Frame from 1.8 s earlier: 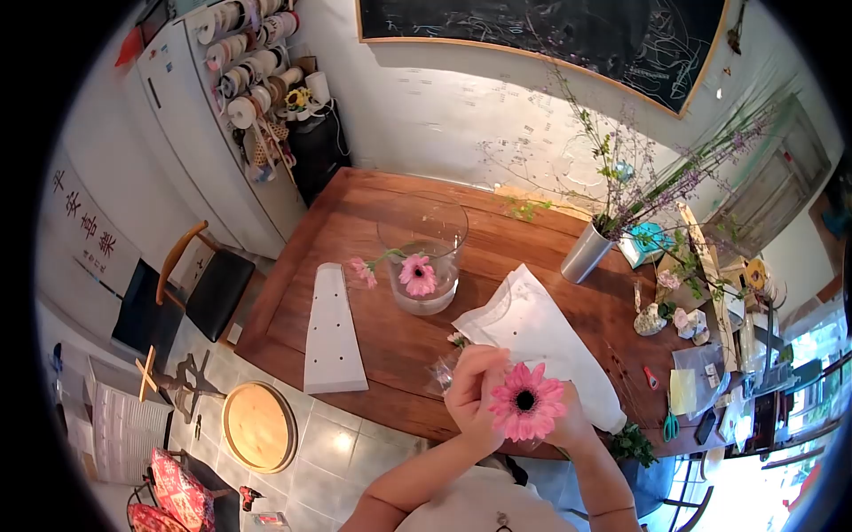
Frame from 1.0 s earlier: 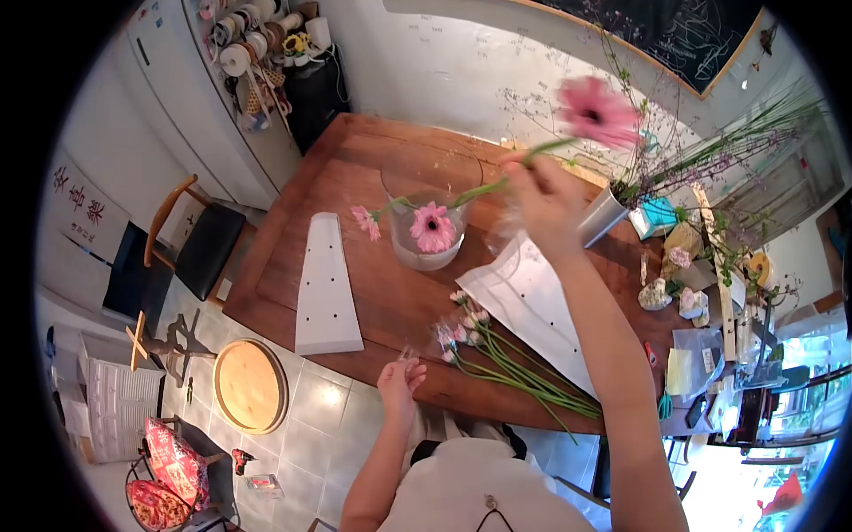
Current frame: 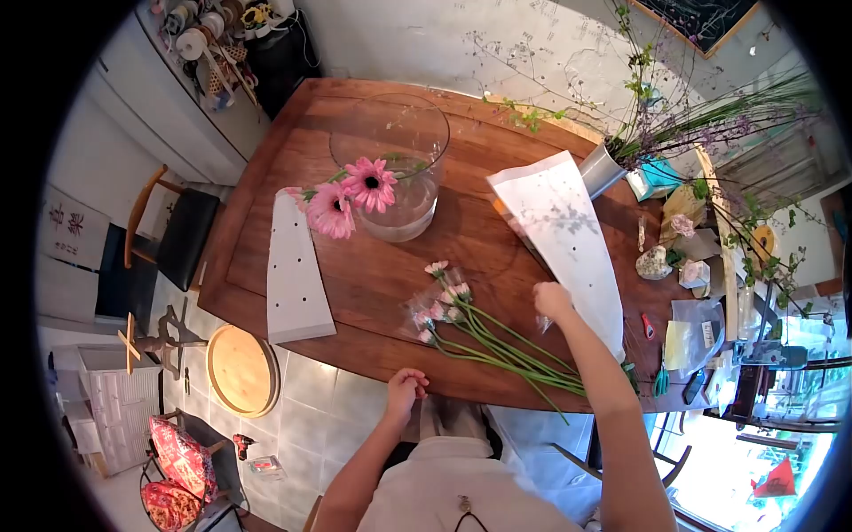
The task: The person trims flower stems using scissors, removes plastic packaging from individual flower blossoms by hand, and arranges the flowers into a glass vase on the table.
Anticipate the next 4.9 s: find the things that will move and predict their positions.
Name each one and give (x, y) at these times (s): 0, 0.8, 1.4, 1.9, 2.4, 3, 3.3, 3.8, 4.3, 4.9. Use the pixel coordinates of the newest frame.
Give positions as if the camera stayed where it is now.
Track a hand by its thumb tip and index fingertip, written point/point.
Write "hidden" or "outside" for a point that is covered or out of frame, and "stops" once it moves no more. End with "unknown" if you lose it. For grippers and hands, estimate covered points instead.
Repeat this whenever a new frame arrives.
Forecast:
pink gerbera with bent stem: hidden (451, 391) (520, 49) (457, 156) stops
pink gerbera daisy: hidden hidden hidden (458, 351) (445, 363) (436, 417) (437, 433) (458, 452) (473, 481) (513, 481)
clear plastic blossom sleeve: hidden hidden hidden (419, 327) (419, 327) (427, 411) (430, 407) (431, 434) (463, 471) (520, 456)
left hand: (415, 377)/(421, 376) (456, 372)/(458, 346) (400, 380)/(404, 369) (407, 376)/(411, 372) (430, 359)/(431, 358) (446, 428)/(435, 413) (453, 434)/(442, 420) (470, 453)/(458, 420) (478, 488)/(481, 468) (480, 503)/(496, 480)
right hand: (538, 298)/(537, 297) (525, 356)/(529, 347) (444, 128)/(456, 118) (462, 359)/(465, 354) (457, 386)/(462, 384) (461, 434)/(471, 432) (467, 445)/(482, 449) (485, 482)/(495, 470) (491, 490)/(495, 479) (504, 477)/(509, 471)

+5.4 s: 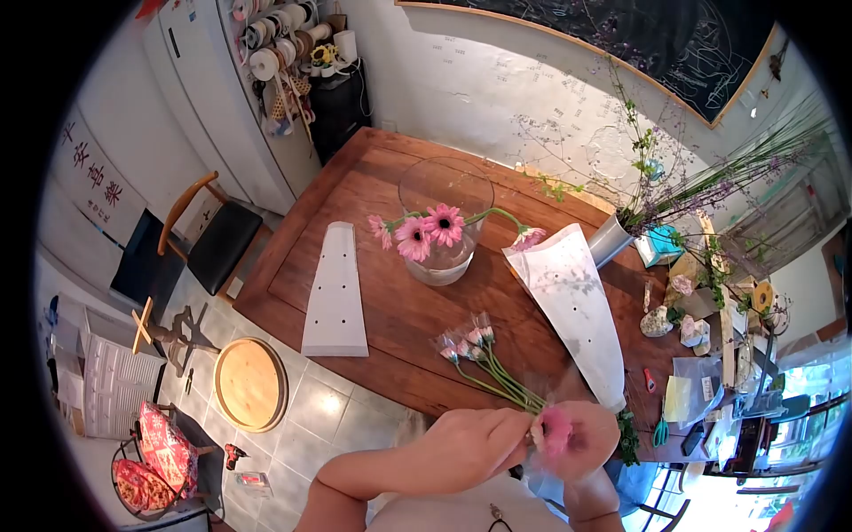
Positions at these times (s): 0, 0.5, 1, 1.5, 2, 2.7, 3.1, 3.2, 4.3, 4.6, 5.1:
pink gerbera daisy: (551, 431) (554, 433) (535, 416) (581, 460) (554, 483) (367, 231) (261, 33) (335, 91) (372, 208) stops
pink gerbera daisy: hidden hidden hidden hidden hidden hidden hidden hidden (512, 356) (530, 350) (513, 373)
clear plastic blossom sleeve: (556, 423) (565, 420) (572, 401) (566, 355) (572, 344) (583, 352) (562, 379) (565, 381) hidden hidden hidden
left hand: (521, 450)/(528, 425) (523, 448)/(531, 426) (505, 406)/(510, 396) (527, 369)/(535, 381) (532, 478)/(543, 463) (444, 289)/(443, 269) (227, 18)/(234, 17) (373, 84)/(369, 88) (464, 376)/(467, 378) (490, 366)/(490, 362) (528, 384)/(533, 376)
right hand: (533, 433)/(543, 416) (546, 443)/(553, 432) (597, 393)/(602, 395) (628, 353)/(622, 360) (622, 343)/(617, 347) (603, 345)/(607, 351) (585, 373)/(578, 377) (588, 373)/(584, 387) (526, 375)/(533, 381) (535, 368)/(545, 377) (524, 404)/(531, 387)

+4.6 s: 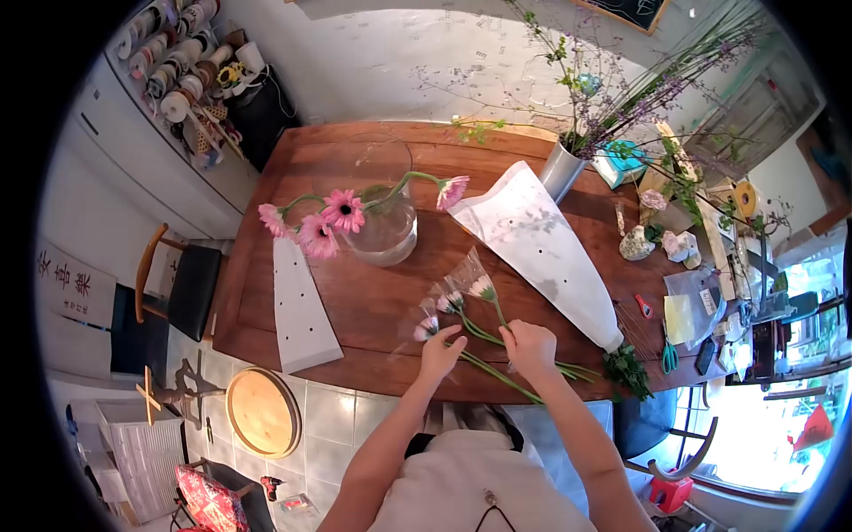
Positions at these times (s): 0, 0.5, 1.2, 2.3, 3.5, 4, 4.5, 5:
pink gerbera daisy: (497, 310) (475, 345) (494, 353) (466, 363) (354, 192) stops
pale pink gerbera daisy: hidden hidden hidden hidden hidden hidden (449, 313) (434, 350)
long-stemmed pink gerbera: hidden hidden hidden hidden (429, 351) (431, 334) (423, 342) (415, 347)
clear plastic blossom sleeve: hidden hidden hidden hidden hidden hidden (435, 294) (411, 333)
left hand: (459, 337)/(459, 332) (480, 362)/(486, 349) (470, 380)/(469, 365) (438, 387)/(429, 386) (384, 372)/(384, 373) (434, 349)/(437, 350) (413, 320)/(418, 314) (455, 364)/(453, 336)
right hand: (502, 331)/(514, 338) (485, 382)/(488, 361) (493, 375)/(488, 370) (459, 367)/(452, 361) (450, 285)/(451, 296) (447, 347)/(459, 342) (448, 320)/(459, 319) (478, 358)/(506, 368)

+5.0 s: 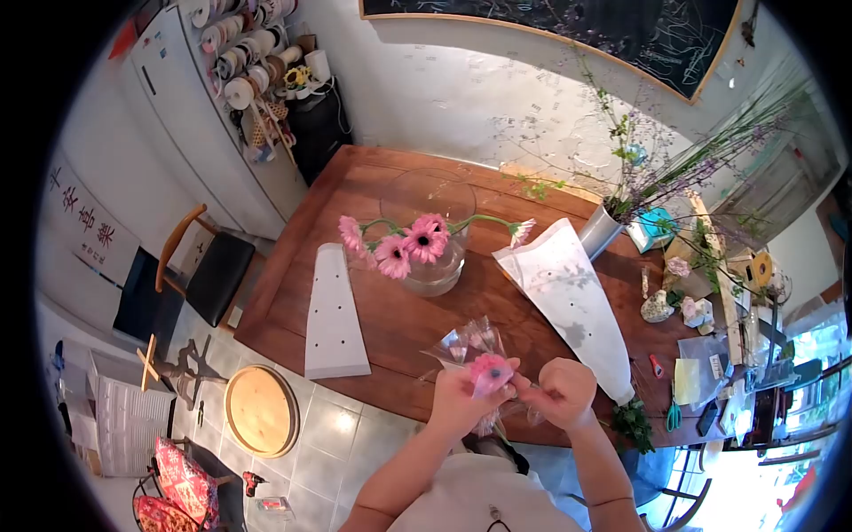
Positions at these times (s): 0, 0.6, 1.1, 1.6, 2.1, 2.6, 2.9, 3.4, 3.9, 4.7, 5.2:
pale pink gerbera daisy: (491, 374) (521, 387) (502, 385) (477, 407) (563, 392) (515, 385) (525, 400) (517, 389) (720, 247) (575, 99) (505, 200)
long-stemmed pink gerbera: (471, 370) (494, 369) stops
clear plastic blossom sleeve: (473, 356) (528, 364) (547, 395) (530, 429) hidden hidden hidden hidden hidden hidden hidden
left hand: (509, 388)/(509, 364) (515, 403)/(520, 383) (481, 380)/(479, 381) (492, 388)/(466, 378) (387, 342)/(397, 359) (518, 416)/(538, 393) (525, 418)/(551, 407) (531, 424)/(556, 401) (455, 395)/(460, 400) (440, 394)/(440, 397) (454, 369)/(443, 368)
right hand: (526, 385)/(550, 395) (529, 400)/(532, 388) (581, 376)/(584, 382) (547, 407)/(540, 397) (523, 393)/(523, 398) (505, 389)/(508, 375) (508, 397)/(508, 382) (503, 405)/(496, 384) (786, 270)/(783, 240) (648, 55)/(631, 40) (497, 234)/(498, 219)

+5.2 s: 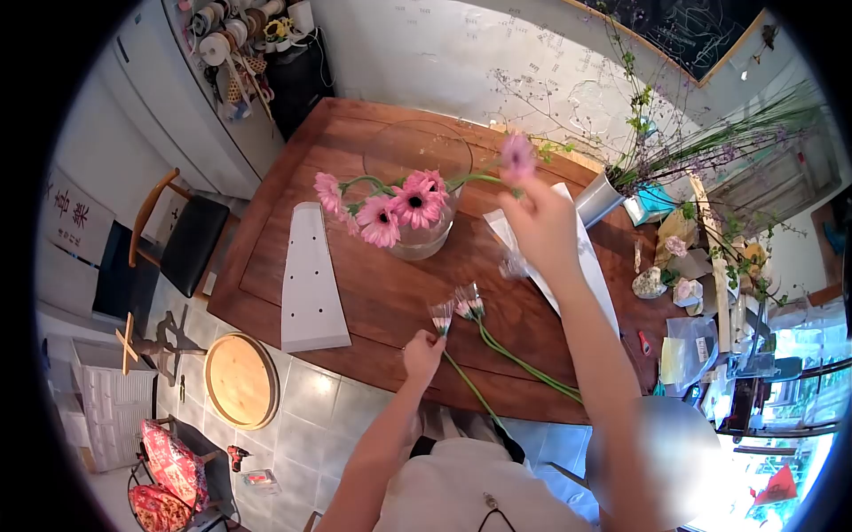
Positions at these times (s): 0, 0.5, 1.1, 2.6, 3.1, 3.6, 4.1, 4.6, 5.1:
pale pink gerbera daisy: (516, 160) (516, 215) stops
long-stemmed pink gerbera: (459, 370) (458, 365) (461, 341) (453, 358) (487, 373) (510, 349) (517, 359) (707, 346) (643, 46)
left hand: (441, 341)/(429, 339) (411, 348)/(417, 348) (455, 356)/(456, 354) (457, 349)/(458, 332) (472, 378)/(476, 356) (498, 361)/(491, 342) (478, 369)/(470, 388) (396, 342)/(387, 326) (385, 366)/(397, 385)
right hand: (507, 199)/(507, 182) (470, 351)/(464, 352) (464, 365)/(466, 352) (507, 370)/(518, 376) (547, 385)/(558, 393) (572, 375)/(583, 384) (580, 385)/(594, 392) (767, 359)/(759, 341) unknown

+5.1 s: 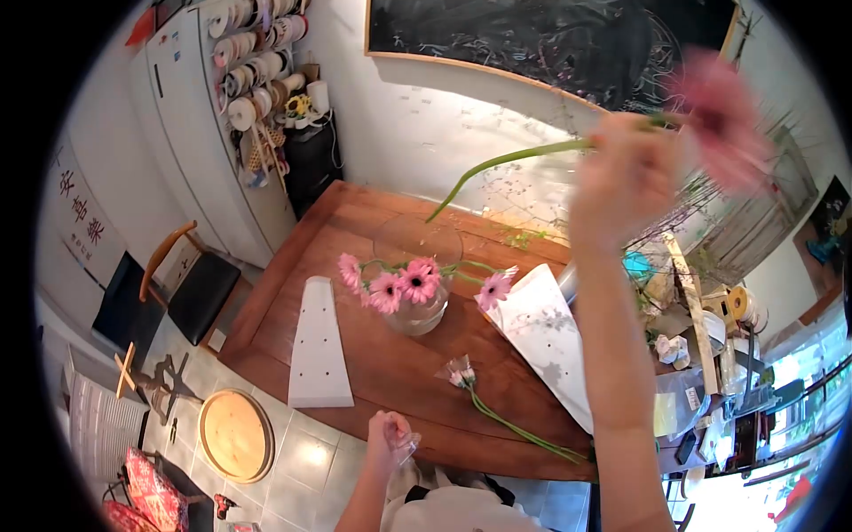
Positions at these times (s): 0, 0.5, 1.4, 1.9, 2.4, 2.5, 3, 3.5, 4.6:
long-stemmed pink gerbera: (586, 144) (456, 211) stops
pink gerbera daisy: hidden hidden (482, 375) (494, 390) (500, 397) (496, 394) (499, 386) (506, 393) (498, 399)
left hand: (388, 413)/(396, 429) (411, 431)/(402, 435) (454, 400)/(456, 401) (492, 401)/(495, 401) (491, 407)/(496, 402) (493, 408)/(496, 402) (493, 401)/(492, 398) (501, 404)/(501, 402) (493, 409)/(491, 407)
right hand: (620, 120)/(615, 141) (508, 287)/(512, 296) (485, 386)/(488, 388) (511, 406)/(512, 399) (514, 411)/(516, 409) (511, 408)/(513, 406) (515, 402)/(516, 392) (520, 408)/(519, 403) (505, 408)/(507, 405)

